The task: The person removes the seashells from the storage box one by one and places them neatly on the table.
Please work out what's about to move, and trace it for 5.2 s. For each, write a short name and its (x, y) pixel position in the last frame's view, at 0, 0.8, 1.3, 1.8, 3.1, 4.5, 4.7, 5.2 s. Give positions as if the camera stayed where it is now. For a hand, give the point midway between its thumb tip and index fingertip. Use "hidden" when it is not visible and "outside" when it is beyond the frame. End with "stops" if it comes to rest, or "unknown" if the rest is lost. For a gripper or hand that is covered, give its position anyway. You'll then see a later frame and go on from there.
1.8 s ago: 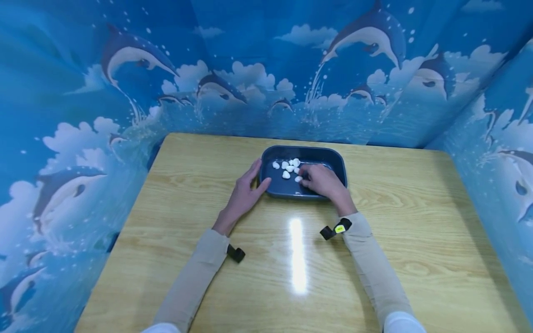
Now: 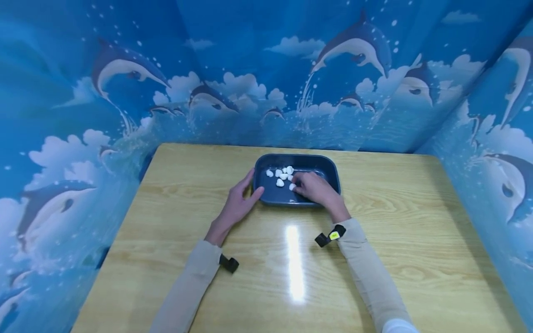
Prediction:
small white seashell: (292, 187) (292, 187) (291, 189) (292, 189) (279, 205) (267, 231) stops
right hand: (291, 186) (291, 188) (291, 188) (291, 189) (280, 207) (267, 232) stops

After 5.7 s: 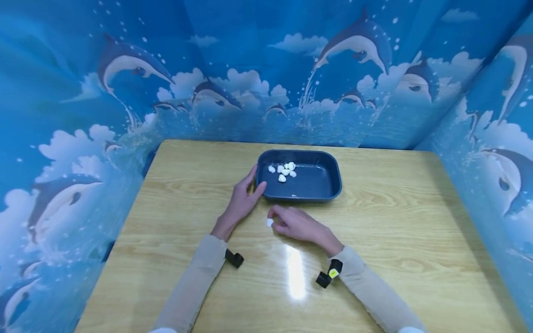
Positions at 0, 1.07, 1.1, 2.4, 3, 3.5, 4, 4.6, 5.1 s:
small white seashell: (293, 174) (293, 174) (293, 174) (290, 177) (289, 181) stops
right hand: (269, 223) (284, 189) (285, 187) (289, 178) (288, 181) stops

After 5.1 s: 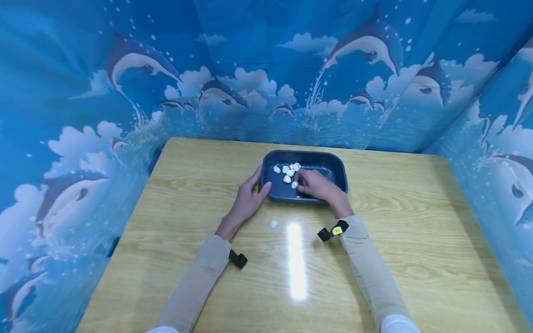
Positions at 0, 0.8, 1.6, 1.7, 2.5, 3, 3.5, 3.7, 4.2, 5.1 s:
small white seashell: (294, 185) (295, 186) (295, 186) (295, 186) (295, 182) (294, 192) (295, 210) (292, 218) (288, 225) (290, 226)
right hand: (295, 184) (294, 187) (295, 186) (295, 185) (295, 183) (294, 193) (294, 212) (293, 219) (288, 227) (291, 227)

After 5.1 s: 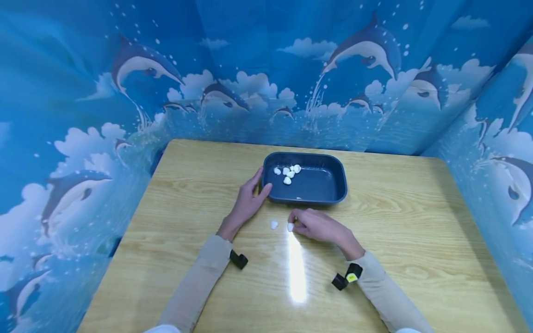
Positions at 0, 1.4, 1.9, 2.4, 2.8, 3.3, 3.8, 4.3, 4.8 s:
small white seashell: (287, 180) (287, 180) (287, 180) (287, 181) (288, 181) (291, 183) (291, 184) (294, 187) (297, 187)
right hand: (291, 227) (289, 199) (290, 182) (286, 185) (288, 186) (288, 185) (290, 187) (293, 189) (297, 189)

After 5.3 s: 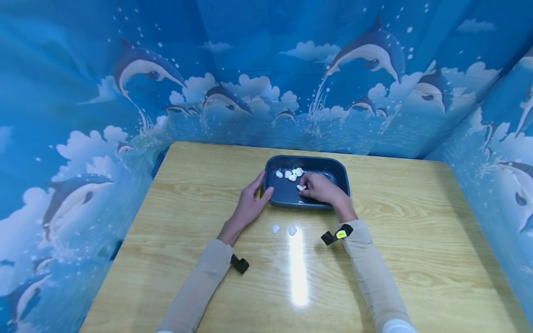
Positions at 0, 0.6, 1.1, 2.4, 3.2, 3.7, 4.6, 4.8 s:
small white seashell: (301, 187) (302, 185) (304, 187) (304, 190) (307, 191) (303, 222) (304, 229) (302, 230)
right hand: (299, 190) (302, 189) (306, 191) (302, 191) (306, 193) (303, 224) (302, 231) (301, 231)

